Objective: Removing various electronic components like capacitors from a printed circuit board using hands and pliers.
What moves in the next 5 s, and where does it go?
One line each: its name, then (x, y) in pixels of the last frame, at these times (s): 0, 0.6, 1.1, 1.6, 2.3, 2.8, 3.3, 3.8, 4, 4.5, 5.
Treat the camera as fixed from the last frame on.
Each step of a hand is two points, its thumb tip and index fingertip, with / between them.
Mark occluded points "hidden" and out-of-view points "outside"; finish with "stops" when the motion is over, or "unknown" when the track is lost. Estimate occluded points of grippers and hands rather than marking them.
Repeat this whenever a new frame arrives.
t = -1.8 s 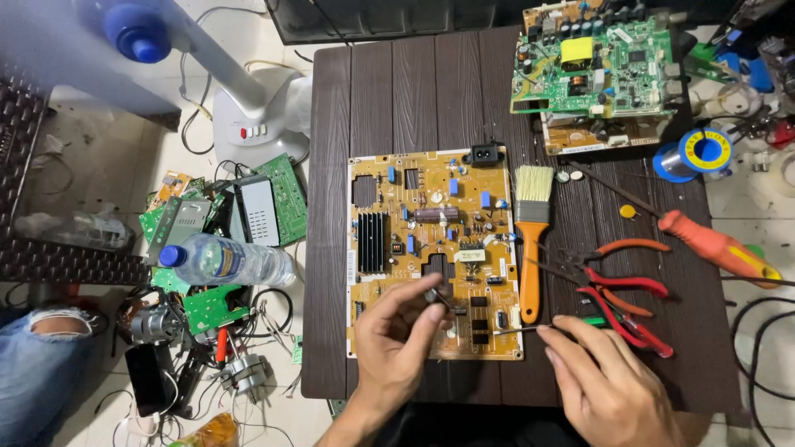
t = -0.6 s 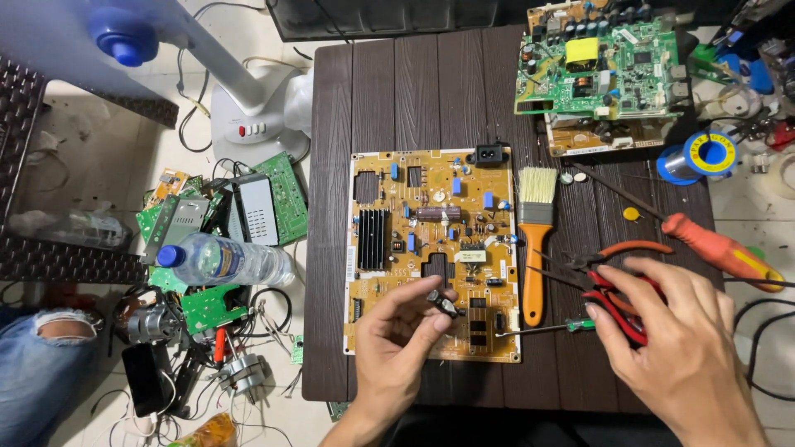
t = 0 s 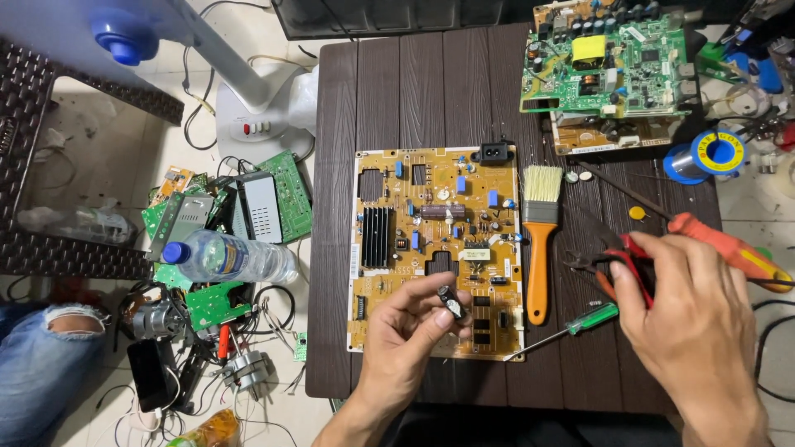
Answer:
small black capacitor: (451, 302) (437, 301) (441, 300) (441, 302) (442, 303) (444, 300) (462, 305) (468, 314) (475, 328) stops
orange-handled cutting pliers: (601, 267) (606, 266) (614, 258) (616, 257) (584, 268) (579, 289) (528, 308) (515, 321) (518, 324) (524, 348) (532, 338)
red-handled long-nose pliers: (625, 251) (631, 242) (640, 239) (637, 236) (604, 250) stops
left hand: (452, 320)/(451, 275) (436, 311)/(435, 279) (444, 313)/(444, 281) (447, 319)/(446, 287) (446, 316)/(447, 284) (445, 312)/(444, 276) (457, 316)/(467, 275) (456, 317)/(470, 292) (464, 332)/(480, 309) stops
right hand: (622, 268)/(645, 235) (609, 290)/(624, 264) (623, 285)/(631, 275) (625, 275)/(634, 265) (589, 288)/(600, 286) (590, 324)/(589, 315) (524, 338)/(529, 321) (499, 341)/(512, 329) (507, 340)/(523, 328) (515, 364)/(521, 351) (521, 355)/(532, 341)

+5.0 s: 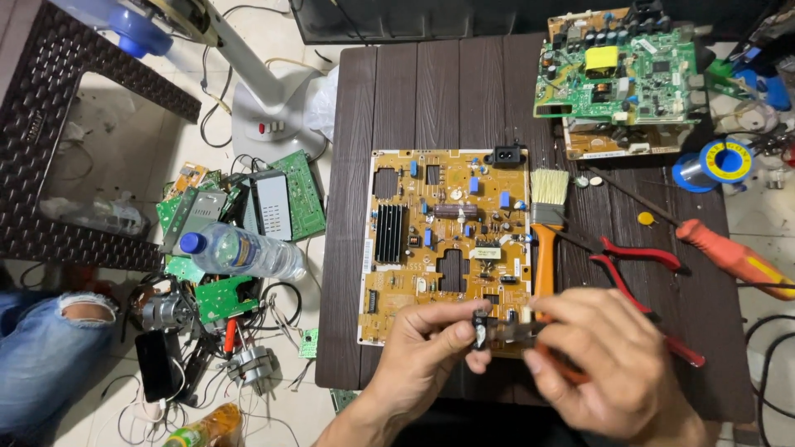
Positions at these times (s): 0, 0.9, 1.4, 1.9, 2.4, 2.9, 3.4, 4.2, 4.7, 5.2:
small black capacitor: (479, 328) (467, 335) (461, 333) (463, 336) (462, 333) (463, 334) (459, 333) (455, 334) (459, 335) (451, 333)
green-handled screwdriver: hidden (537, 340) (488, 345) (480, 339) hidden hidden hidden hidden hidden hidden
orange-handled cutting pliers: (539, 339) (574, 271) stops
left hand: (472, 333)/(484, 305) (470, 343)/(471, 312) (460, 340)/(465, 323) (459, 338)/(461, 326) stops
right hand: (530, 352)/(541, 339) (544, 379)/(547, 367) (522, 371)/(502, 351) (520, 364)/(494, 344) (521, 367)/(484, 341) (527, 370)/(485, 338) (518, 370)/(479, 333) (509, 365)/(467, 329) (524, 372)/(481, 333) (504, 368)/(463, 328)

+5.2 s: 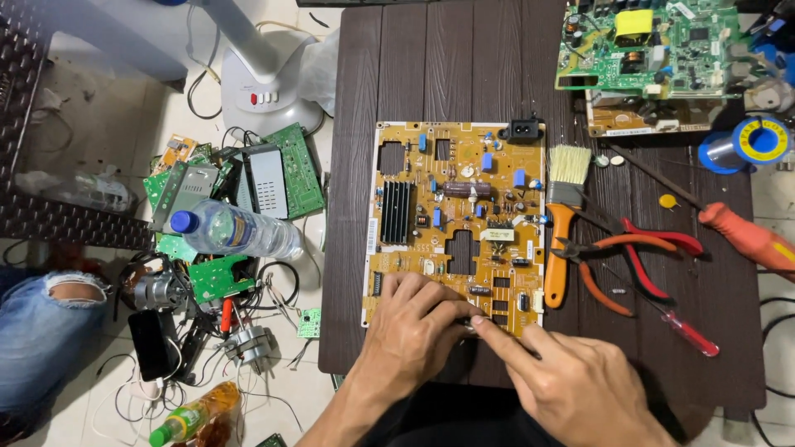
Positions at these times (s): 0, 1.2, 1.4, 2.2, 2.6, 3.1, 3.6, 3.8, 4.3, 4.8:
right hand: (521, 356)/(479, 316) (533, 355)/(502, 326) (533, 352)/(500, 322) (532, 352)/(501, 326) (527, 350)/(497, 322) (534, 353)/(499, 326) (522, 350)/(496, 324) (520, 348)/(494, 322) (525, 348)/(499, 328) (524, 350)/(498, 329)

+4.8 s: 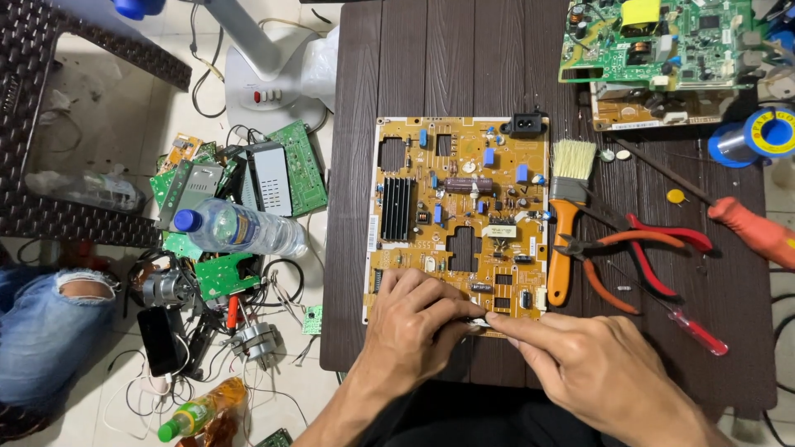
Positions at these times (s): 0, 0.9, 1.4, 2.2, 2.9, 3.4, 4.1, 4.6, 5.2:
small black capacitor: (477, 320) (474, 319) (480, 318) (497, 315) (511, 326) (493, 331) (479, 320) stops
green-handled screwdriver: hidden hidden (570, 333) (542, 330) (559, 336) (549, 339) (559, 354) (498, 334) hidden
left hand: (474, 321)/(477, 312) (474, 322)/(477, 309) (486, 329)/(481, 306) (509, 333)/(510, 282) (507, 340)/(503, 322) (493, 344)/(503, 311) (483, 339)/(476, 302) (483, 336)/(472, 302) (486, 336)/(468, 309)
right hand: (525, 347)/(499, 325) (514, 339)/(494, 315) (538, 328)/(550, 343) (513, 339)/(520, 331) (525, 341)/(514, 313) (533, 345)/(522, 311) (551, 380)/(549, 317) (528, 374)/(513, 341) (530, 373)/(504, 336)

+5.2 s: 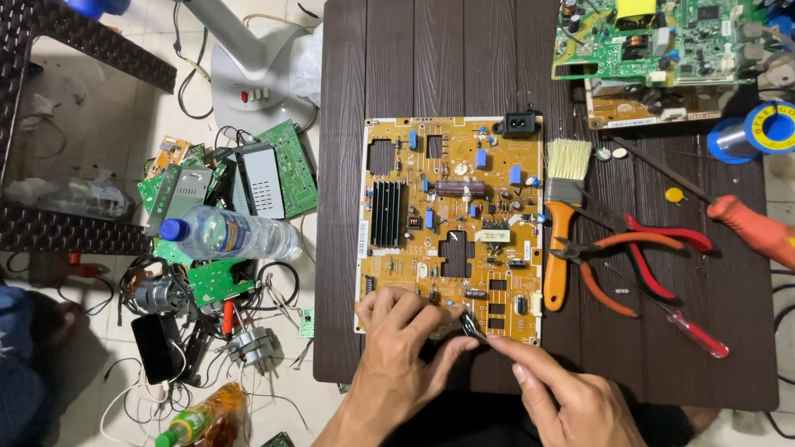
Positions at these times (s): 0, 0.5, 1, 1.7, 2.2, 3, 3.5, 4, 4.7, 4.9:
right hand: (526, 378)/(499, 340) (526, 375)/(497, 338) (524, 374)/(497, 337) (522, 369)/(494, 335) (515, 361)/(489, 327) (515, 365)/(491, 327) (514, 375)/(489, 337) (514, 368)/(491, 328) (516, 369)/(493, 331) (524, 374)/(500, 338)

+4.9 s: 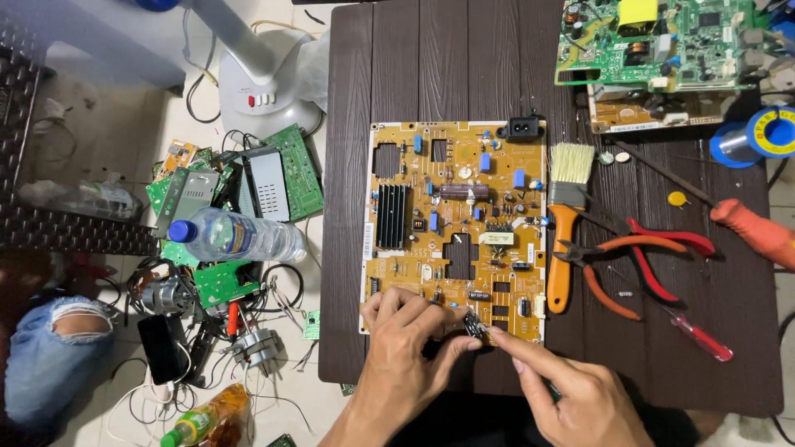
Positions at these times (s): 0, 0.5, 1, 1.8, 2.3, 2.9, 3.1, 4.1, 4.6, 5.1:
green-handled screwdriver: (547, 384) hidden hidden (556, 382) (559, 384) (558, 380) (560, 380) (558, 375) (509, 340) (519, 332)
left hand: (483, 343)/(463, 325) (482, 342)/(462, 324) (483, 344)/(461, 328) (482, 343)/(460, 324) (483, 345)/(461, 325) (483, 346)/(463, 322) (483, 347)/(463, 324) (480, 349)/(465, 316) (487, 347)/(483, 325) (485, 343)/(474, 320)
right hand: (525, 375)/(502, 338) (525, 374)/(498, 333) (520, 378)/(495, 337) (526, 372)/(498, 343) (529, 372)/(498, 343) (528, 371)/(497, 344) (530, 371)/(501, 345) (523, 367)/(497, 339) (479, 349)/(479, 339) (494, 350)/(484, 326)

